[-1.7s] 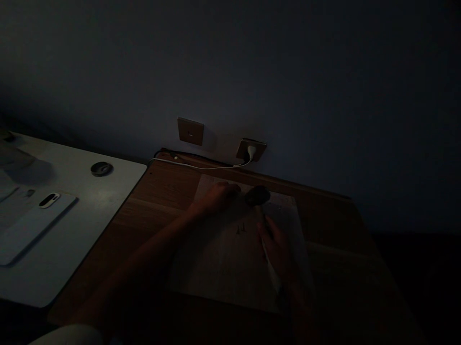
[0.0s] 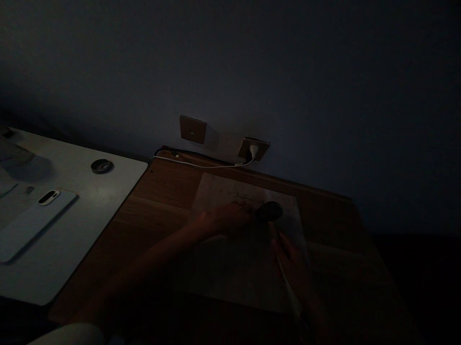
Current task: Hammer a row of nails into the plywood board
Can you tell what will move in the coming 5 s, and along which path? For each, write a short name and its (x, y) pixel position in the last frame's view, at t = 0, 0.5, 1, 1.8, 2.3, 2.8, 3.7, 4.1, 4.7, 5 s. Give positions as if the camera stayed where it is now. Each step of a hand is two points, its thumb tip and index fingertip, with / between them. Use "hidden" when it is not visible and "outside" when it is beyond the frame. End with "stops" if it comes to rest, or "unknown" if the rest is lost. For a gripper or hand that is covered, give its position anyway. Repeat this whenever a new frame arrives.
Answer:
black-headed mallet with pale handle: (276, 239) (276, 238) (267, 234) (250, 214) (246, 213) (246, 214) (262, 237) (262, 237) (246, 219) (236, 213)
small metal nail: (242, 217) (246, 202) (230, 189) (231, 187) (229, 187) (228, 187) (232, 193) stops
small metal nail: (241, 227) (241, 227) (241, 227) (241, 227) (241, 227) (241, 227) (237, 214) (222, 187) (221, 187) (216, 185)
left hand: (244, 226)/(251, 224) (238, 207)/(245, 210) (225, 192)/(230, 193) (224, 193)/(233, 187) (224, 193)/(234, 183) (225, 192)/(234, 182) (230, 216)/(236, 217) (217, 190)/(222, 188) (217, 192)/(223, 187) (217, 193)/(223, 181)
right hand: (269, 237)/(267, 236) (268, 236)/(267, 233) (260, 232)/(259, 229) (242, 209)/(241, 215) (238, 208)/(237, 214) (237, 209)/(237, 213) (256, 234)/(254, 230) (256, 234)/(255, 232) (237, 214)/(236, 218) (227, 206)/(228, 211)

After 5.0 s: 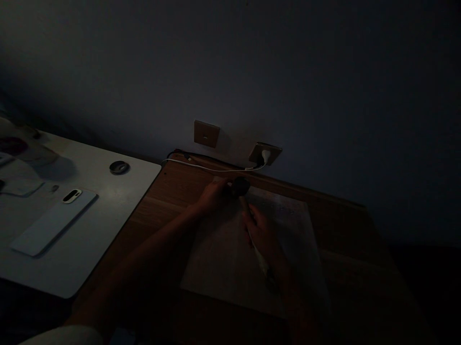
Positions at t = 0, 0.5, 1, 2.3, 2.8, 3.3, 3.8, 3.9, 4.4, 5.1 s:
black-headed mallet with pale handle: (249, 217) (263, 227) (278, 256) (265, 246) stops
plywood board: (252, 245) (252, 245) (252, 245) (351, 267) (301, 253) (249, 239) stops
left hand: (228, 196)/(234, 184) (228, 196)/(234, 186) (228, 197)/(234, 186) (301, 280)/(312, 272) (247, 263)/(261, 251) (193, 235)/(203, 229) (224, 191)/(232, 186) (222, 191)/(231, 190) (220, 188)/(228, 191) (228, 190)/(228, 196)
right hand: (240, 210)/(240, 214) (255, 221)/(255, 227) (275, 253)/(273, 247) (415, 304)/(414, 303) (374, 298)/(372, 290) (319, 262)/(315, 257) (287, 192)/(285, 193) (285, 194)/(283, 195) (278, 202)/(280, 204) (277, 203)/(273, 203)

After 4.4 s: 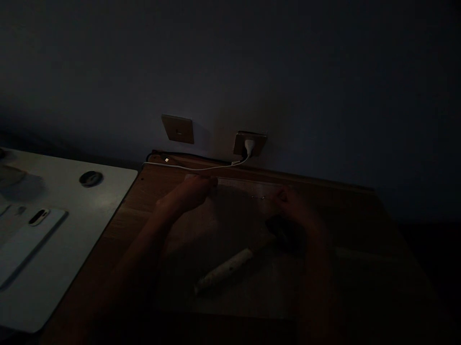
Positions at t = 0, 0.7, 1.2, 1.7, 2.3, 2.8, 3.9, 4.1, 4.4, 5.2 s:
left hand: (203, 189)/(214, 191) (212, 190)/(213, 196) (219, 188)/(219, 191) (227, 174)/(231, 183) (232, 174)/(232, 183) (217, 193)/(220, 188) (223, 194)/(225, 191) (222, 195)/(223, 191) (222, 192)/(224, 191) (220, 175)/(221, 176)
right hand: (271, 197)/(273, 199) (268, 198)/(264, 199) (264, 197)/(261, 199) (266, 194)/(261, 193) (257, 188)/(253, 188) (254, 195)/(248, 195) (240, 193)/(231, 193) (238, 193)/(230, 194) (241, 197)/(227, 193) (241, 190)/(230, 189)

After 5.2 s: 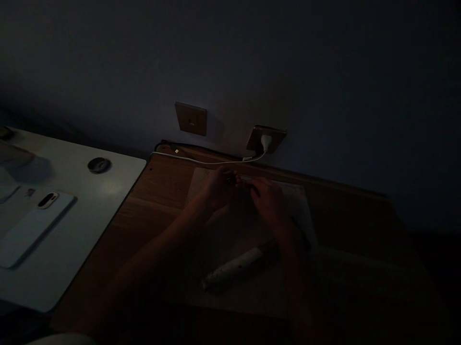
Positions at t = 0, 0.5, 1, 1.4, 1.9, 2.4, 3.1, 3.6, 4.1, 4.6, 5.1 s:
plywood board: (242, 241) (242, 241) (242, 241) (242, 241) (242, 241) (242, 241) (243, 242) (174, 237) (165, 234) (241, 249) (253, 256)
bunch of small metal nails: (236, 181) (244, 185) (246, 188) (250, 200) (254, 213) (258, 225) stops
left hand: (231, 170)/(234, 171) (243, 175)/(247, 178) (252, 177)/(253, 183) (266, 202)/(259, 209) (249, 216)/(253, 221) (202, 216)/(207, 205) (175, 249)/(178, 232) (97, 222)/(102, 218) (89, 220)/(93, 218) (166, 253)/(172, 245) (212, 244)/(221, 238)
right hand: (252, 187)/(241, 185) (264, 180)/(254, 178) (295, 173)/(285, 171) (298, 173)/(288, 171) (299, 174)/(289, 170) (320, 184)/(313, 178) (310, 256)/(311, 252) (248, 261)/(250, 252) (234, 256)/(235, 248) (315, 265)/(314, 265) (306, 283)/(302, 269)

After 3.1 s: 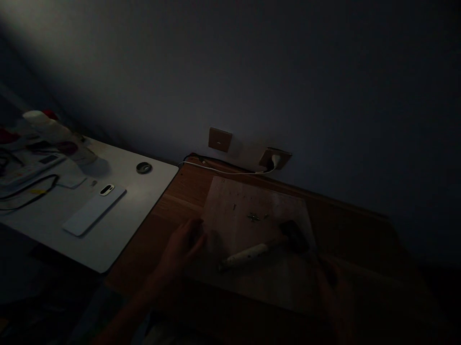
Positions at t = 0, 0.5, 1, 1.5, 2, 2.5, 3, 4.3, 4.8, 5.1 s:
black-headed mallet with pale handle: (269, 246) (269, 246) (269, 246) (269, 246) (269, 246) (291, 271) (300, 280) (331, 284) (343, 269) (338, 265)
plywood board: (255, 240) (198, 229) (190, 226) (252, 249) (263, 256) stops
left hand: (203, 234)/(203, 224) (150, 206)/(148, 205) (143, 204)/(141, 205) (194, 238)/(198, 234) (230, 237)/(236, 234) (247, 229)/(251, 228) (250, 231)/(251, 232) (305, 225)/(308, 225) (305, 225)/(315, 221) (307, 227)/(318, 218)
right hand: (313, 257)/(315, 258) (260, 252)/(260, 249) (248, 247)/(248, 244) (317, 265)/(318, 269) (309, 277)/(307, 270) (288, 259)/(282, 265) (301, 269)/(293, 267) (321, 267)/(319, 277) (332, 251)/(331, 250) (328, 247)/(326, 243)

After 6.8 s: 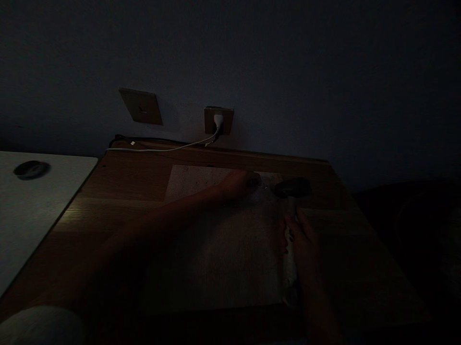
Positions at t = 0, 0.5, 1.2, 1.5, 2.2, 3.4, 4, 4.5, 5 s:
black-headed mallet with pale handle: (290, 225) (274, 213) (275, 215) (283, 217) (281, 218) (273, 216) stops
left hand: (252, 188)/(259, 188) (254, 186)/(261, 176) (244, 191)/(244, 187) (237, 210)/(238, 205) (239, 182)/(241, 186) (240, 185)/(252, 179) (243, 185)/(251, 177) (228, 193)/(228, 192) (229, 181)/(231, 184)
right hand: (282, 211)/(285, 219) (263, 204)/(266, 191) (266, 205)/(265, 197) (273, 204)/(275, 202) (272, 205)/(274, 209) (263, 211)/(264, 199) (257, 213)/(258, 192) (259, 213)/(261, 194) (261, 214)/(263, 195)

